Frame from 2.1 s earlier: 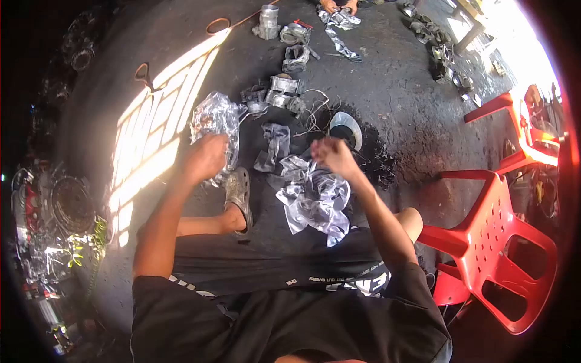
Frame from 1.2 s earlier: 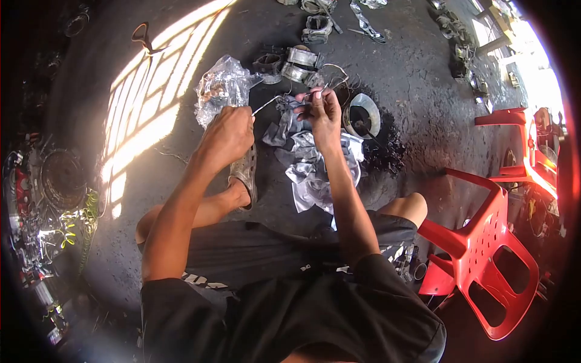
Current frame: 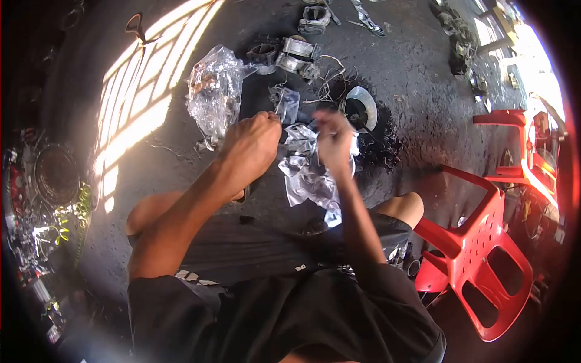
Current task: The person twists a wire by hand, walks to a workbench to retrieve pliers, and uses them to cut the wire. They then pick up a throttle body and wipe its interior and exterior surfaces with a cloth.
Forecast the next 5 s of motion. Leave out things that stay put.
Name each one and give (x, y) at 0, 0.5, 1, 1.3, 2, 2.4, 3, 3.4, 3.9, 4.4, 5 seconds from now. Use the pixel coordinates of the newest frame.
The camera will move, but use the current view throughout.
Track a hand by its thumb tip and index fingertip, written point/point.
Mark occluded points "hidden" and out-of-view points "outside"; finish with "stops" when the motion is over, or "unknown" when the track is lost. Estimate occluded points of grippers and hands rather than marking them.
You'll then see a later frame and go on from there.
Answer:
thin metal wire: hidden hidden (270, 73) (277, 81) (275, 88) (278, 92) (288, 80) (296, 71) (306, 59) (317, 65) (323, 74)
left hand: (270, 131)/(270, 129) (264, 143)/(267, 126) (228, 108)/(233, 100) (234, 94)/(236, 96) (250, 109)/(247, 110) (254, 109)/(252, 110) (231, 92)/(231, 87) (261, 133)/(261, 131) (293, 58)/(301, 49) (316, 69)/(315, 69) (318, 72)/(314, 73)
right hand: (320, 124)/(317, 115) (270, 108)/(271, 102) (328, 53)/(324, 45) (329, 78)/(329, 71) (315, 86)/(307, 89) (291, 85)/(286, 90) (307, 82)/(311, 80) (300, 77)/(305, 65) (310, 57)/(306, 67) (321, 62)/(316, 60) (327, 70)/(328, 78)

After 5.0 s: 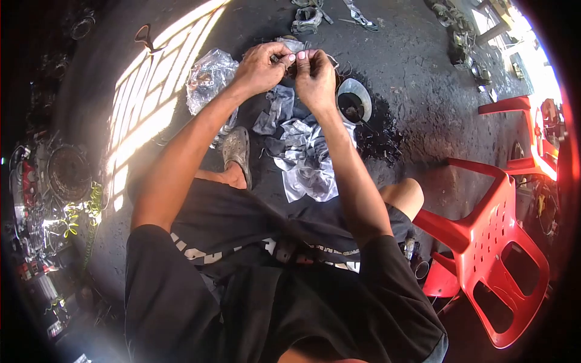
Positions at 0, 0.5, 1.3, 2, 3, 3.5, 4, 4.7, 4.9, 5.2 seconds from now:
thin metal wire: (296, 58) (297, 71) (300, 60) (298, 54) hidden hidden hidden hidden hidden hidden
left hand: (291, 57)/(289, 59) (298, 75)/(296, 74) (290, 84)/(302, 63) (294, 62)/(299, 58) (289, 105)/(287, 106) unknown
right hand: (298, 53)/(301, 62) (304, 73)/(307, 72) (306, 54)/(310, 54) (303, 57)/(305, 48) (413, 161)/(412, 155) unknown

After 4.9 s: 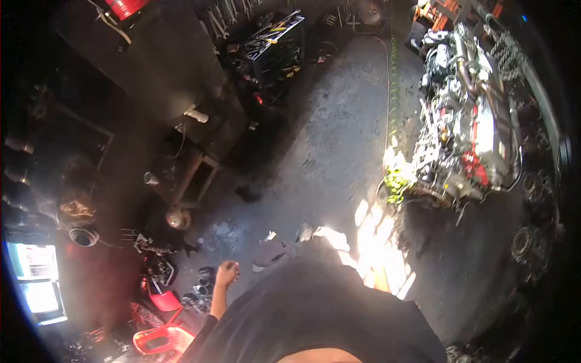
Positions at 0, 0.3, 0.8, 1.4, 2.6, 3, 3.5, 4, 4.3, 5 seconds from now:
orange-handled pliers: (275, 31) (275, 31) (275, 31) (279, 29) (343, 101) (343, 94) (334, 105) (343, 100) (347, 112) (317, 209)
yellow utility knife: hidden (277, 29) (277, 29) (279, 27) (285, 121) (285, 121) (285, 121) (305, 77) (283, 31) hidden
left hand: (236, 263)/(237, 265) (248, 219)/(247, 221) (276, 95)/(274, 99) (285, 27)/(280, 27) (349, 96)/(347, 100) (348, 88)/(343, 92) (335, 101)/(334, 103) (344, 97)/(341, 98) (349, 107)/(348, 107) (324, 198)/(328, 198)
right hand: (365, 275)/(363, 276) (380, 233)/(379, 235) (389, 158)/(388, 160) (397, 55)/(399, 59) (342, 25)/(343, 26) (320, 81)/(320, 80) (291, 123)/(287, 117) (305, 75)/(304, 73) (282, 31)/(284, 32) (248, 111)/(252, 108)

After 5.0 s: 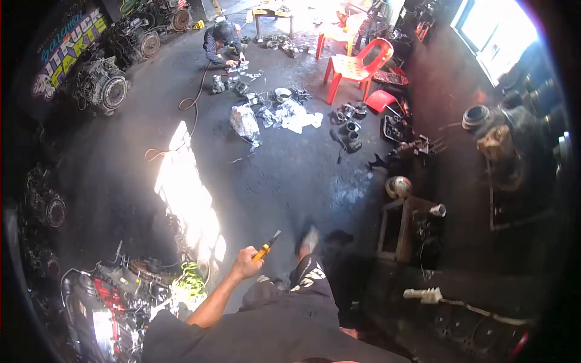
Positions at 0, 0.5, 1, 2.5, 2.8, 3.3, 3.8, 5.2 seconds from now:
orange-handled pliers: (265, 248) (271, 140) (310, 57) (259, 101) (254, 105) (255, 104) (256, 108) (266, 114)
left hand: (261, 261)/(256, 261) (272, 142)/(271, 144) (309, 55)/(313, 56) (263, 111)/(258, 108) (265, 112)/(260, 109) (265, 112)/(260, 109) (262, 115)/(258, 112) (262, 123)/(262, 120)
right hand: (366, 320)/(361, 324) (371, 135)/(372, 140) (310, 45)/(303, 55) (260, 100)/(259, 103) (256, 104)/(257, 106) (259, 106)/(261, 105) (257, 107)/(259, 111) (266, 113)/(268, 115)

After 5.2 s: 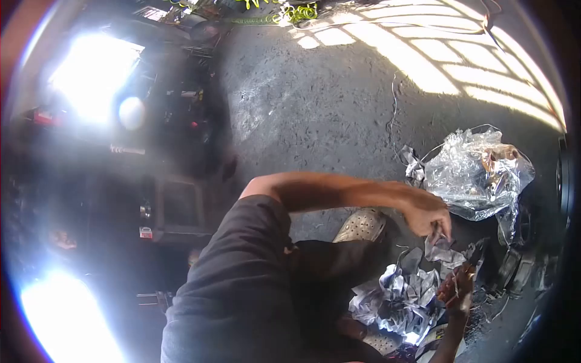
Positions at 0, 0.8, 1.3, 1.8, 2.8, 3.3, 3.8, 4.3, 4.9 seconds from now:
orange-handled pliers: (461, 275) (436, 350) outside (352, 362) (354, 354) stops
metal throttle body with black cover: (521, 270) (521, 270) (521, 270) (523, 276) (525, 306) (505, 304) (509, 292) (511, 292) hidden
left hand: (428, 226)/(442, 239) (325, 174)/(331, 163) (464, 300)/(470, 306) (523, 287)/(535, 283) (521, 315)/(527, 310) (501, 305)/(505, 309) (517, 274)/(529, 259) (525, 263)/(531, 252) (538, 274)/(543, 261)
right hand: (461, 276)/(454, 277) (446, 313)/(442, 313) outside (352, 356)/(344, 362) outside (503, 348)/(505, 330) (506, 329)/(509, 315) (504, 328)/(510, 318) unknown

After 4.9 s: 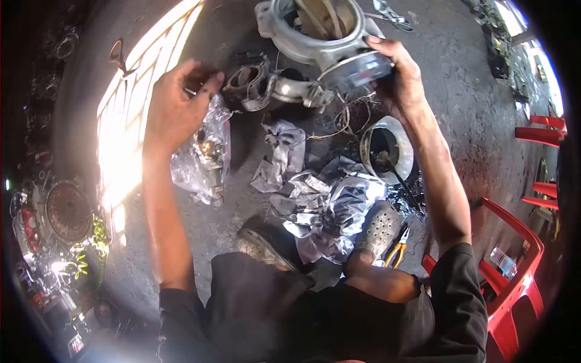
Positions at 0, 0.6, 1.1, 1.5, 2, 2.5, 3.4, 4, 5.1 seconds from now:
metal throttle body with black cover: (325, 34) (393, 132) (338, 155) (288, 180) (268, 187) (292, 177) (332, 186) (303, 179) (277, 155)
large crumpled white-grey cloth: (327, 211) (327, 211) (327, 211) (327, 211) (327, 211) (327, 211) (327, 211) (338, 215) (341, 214)
black-handled brush: (399, 179) (399, 179) (399, 179) (399, 179) (399, 179) (399, 179) (407, 164) (400, 156) (400, 156)
left hand: (221, 80)/(217, 71) (359, 124)/(394, 89) (318, 166)/(317, 170) (288, 199)/(273, 184) (264, 204)/(270, 181) (288, 186)/(290, 179) (333, 199)/(330, 180) (299, 188)/(295, 179) (271, 170)/(262, 150)
right hand: (373, 42)/(354, 46) (433, 124)/(401, 126) (418, 137)/(398, 149) (371, 122)/(362, 133) (409, 181)/(404, 175) (399, 267)/(404, 266) (400, 163)/(403, 159) (336, 229)/(337, 216) (351, 241)/(344, 233)

